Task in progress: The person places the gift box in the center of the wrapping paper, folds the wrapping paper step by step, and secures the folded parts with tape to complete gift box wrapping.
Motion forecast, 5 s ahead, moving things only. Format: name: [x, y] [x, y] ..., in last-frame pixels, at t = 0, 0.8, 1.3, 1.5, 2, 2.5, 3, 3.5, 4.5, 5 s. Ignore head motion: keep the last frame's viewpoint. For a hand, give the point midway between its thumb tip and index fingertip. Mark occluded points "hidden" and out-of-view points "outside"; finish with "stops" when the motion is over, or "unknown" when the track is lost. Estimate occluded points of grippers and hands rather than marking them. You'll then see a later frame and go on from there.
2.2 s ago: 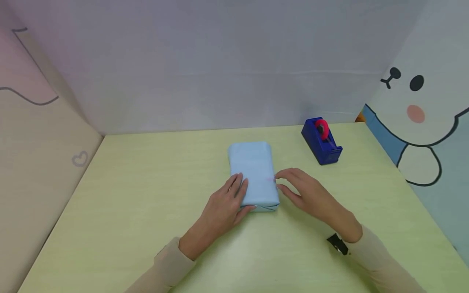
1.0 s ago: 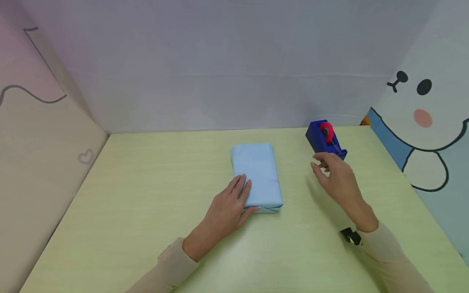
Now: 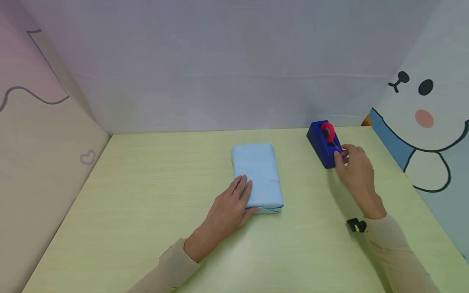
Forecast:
right hand: [339, 150] [341, 150] [344, 150] [344, 152] [346, 156] [341, 155] [342, 155] [341, 154] [331, 156] [322, 161]

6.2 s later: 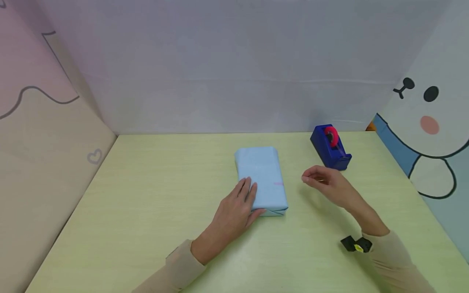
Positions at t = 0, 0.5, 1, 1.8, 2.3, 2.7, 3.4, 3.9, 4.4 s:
small piece of translucent pink tape: [303, 180] [298, 182] [289, 187] [275, 204] [268, 209] [265, 210] hidden hidden hidden
right hand: [303, 179] [298, 181] [290, 187] [275, 205] [269, 212] [266, 212] [267, 211] stops

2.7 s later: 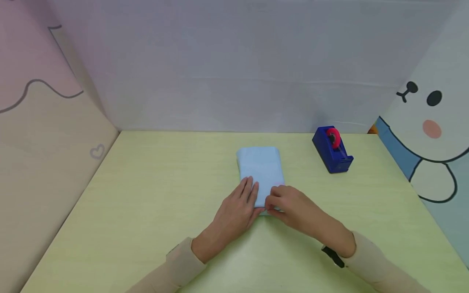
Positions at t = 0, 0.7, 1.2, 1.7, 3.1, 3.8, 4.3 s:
left hand: [259, 197] [257, 200] [257, 198] [257, 198] [261, 197] [261, 196] [250, 185]
right hand: [268, 211] [269, 210] [267, 210] [268, 207] [268, 203] [271, 198] [277, 188]

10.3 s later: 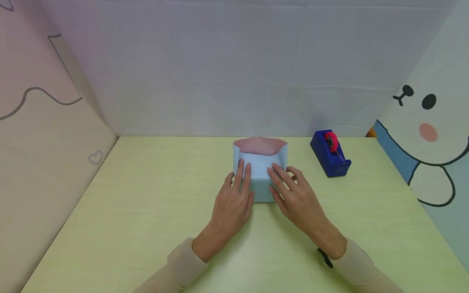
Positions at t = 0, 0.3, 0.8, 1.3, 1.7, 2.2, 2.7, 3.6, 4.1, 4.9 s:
right hand: [268, 180] [270, 180] [269, 180] [268, 177] [270, 176] [274, 173] [282, 167] [278, 166] [273, 159] [269, 159]

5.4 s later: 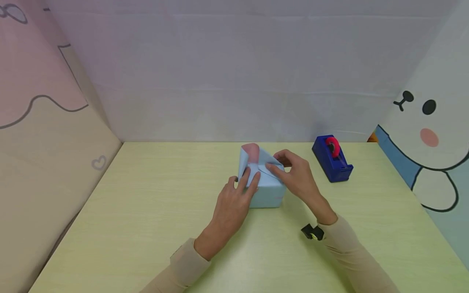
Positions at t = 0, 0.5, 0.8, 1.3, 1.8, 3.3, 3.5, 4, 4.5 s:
left hand: [255, 182] [255, 183] [248, 174] [244, 168] [255, 172] [258, 173] [256, 172] [249, 168] [247, 166]

